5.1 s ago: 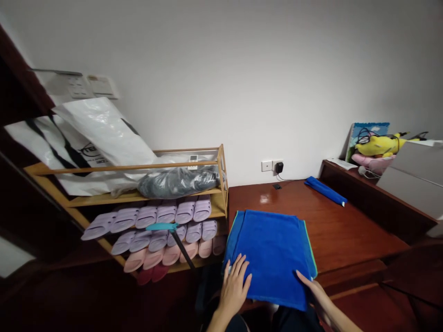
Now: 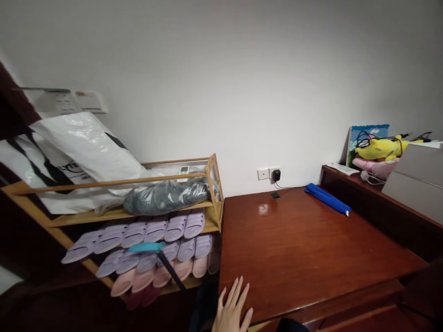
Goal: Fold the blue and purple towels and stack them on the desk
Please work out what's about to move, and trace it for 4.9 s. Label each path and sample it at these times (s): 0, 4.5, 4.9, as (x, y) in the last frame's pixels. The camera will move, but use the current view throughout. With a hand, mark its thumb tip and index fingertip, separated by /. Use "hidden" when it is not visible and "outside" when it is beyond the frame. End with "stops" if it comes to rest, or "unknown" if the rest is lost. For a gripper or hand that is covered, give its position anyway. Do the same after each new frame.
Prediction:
royal blue towel: hidden (292, 231) (260, 275)
left hand: (246, 307)/(249, 284) (243, 306)/(248, 284) (239, 296)/(242, 280)

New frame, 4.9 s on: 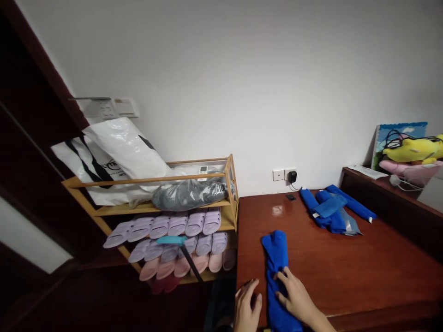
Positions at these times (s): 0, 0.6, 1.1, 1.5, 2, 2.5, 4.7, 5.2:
royal blue towel: (279, 277) (269, 290) (279, 290) (284, 287) (293, 290) (299, 288) (309, 278) (310, 277)
left hand: (259, 295)/(261, 280) (242, 303)/(248, 275) (271, 303)/(270, 280) (272, 304)/(269, 285) (247, 301)/(252, 286) (269, 289)/(267, 268) (255, 268)/(254, 253) (255, 266)/(252, 247)
right hand: (279, 287)/(275, 275) (279, 292)/(270, 275) (285, 327)/(273, 305) (297, 295)/(290, 278) (338, 279)/(333, 266) (325, 284)/(324, 266) (356, 281)/(349, 267) (385, 270)/(382, 262)

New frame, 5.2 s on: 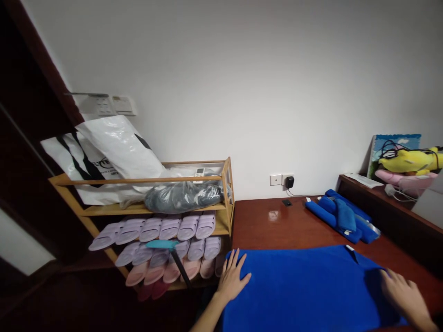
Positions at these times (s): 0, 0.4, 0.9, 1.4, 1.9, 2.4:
left hand: (248, 275)/(246, 255) (242, 264)/(242, 250) (234, 269)/(239, 255) (232, 267)/(237, 252) (253, 282)/(253, 261) (248, 273)/(246, 256)
right hand: (380, 284)/(378, 275) (338, 256)/(340, 250) (357, 261)/(354, 251) (336, 256)/(340, 247) (313, 268)/(319, 253) (353, 276)/(354, 264)

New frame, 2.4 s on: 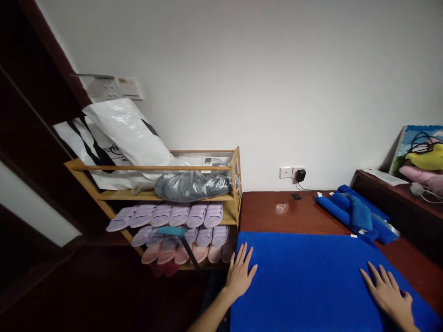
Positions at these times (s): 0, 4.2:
royal blue towel: (315, 281) (288, 244)
left hand: (255, 264)/(253, 247) (232, 191)/(232, 188)
right hand: (364, 275)/(365, 263) (362, 202)/(354, 197)

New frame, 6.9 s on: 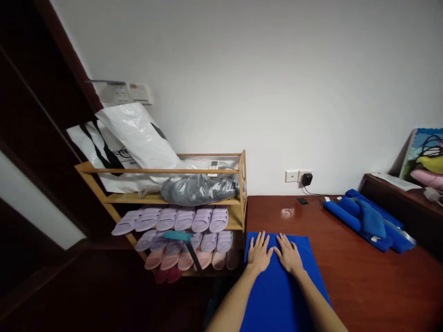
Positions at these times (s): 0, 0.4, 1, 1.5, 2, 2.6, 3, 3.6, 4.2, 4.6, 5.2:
royal blue towel: (280, 281) (283, 278) (285, 276) (286, 281) (285, 261) (274, 223) (274, 220) stops
rolled lighter blue towel: (372, 221) (372, 221) (372, 221) (372, 221) (372, 221) (372, 221) (372, 221) (372, 221) (370, 216) (356, 233) (322, 275)
left hand: (271, 248)/(270, 235) (265, 253)/(264, 237) (279, 292)/(282, 269) outside/(273, 301) (278, 321)/(280, 288) (267, 256)/(270, 240) (275, 259)/(274, 240) (272, 253)/(274, 240) (269, 252)/(271, 241) (269, 252)/(271, 241) (271, 254)/(276, 245)
right hand: (276, 247)/(278, 235) (296, 257)/(299, 243) (282, 291)/(281, 268) (313, 330)/(309, 298) (302, 308)/(302, 281) (284, 254)/(286, 239) (281, 255)/(284, 241) (345, 241)/(344, 236) (366, 236)/(365, 235) unknown

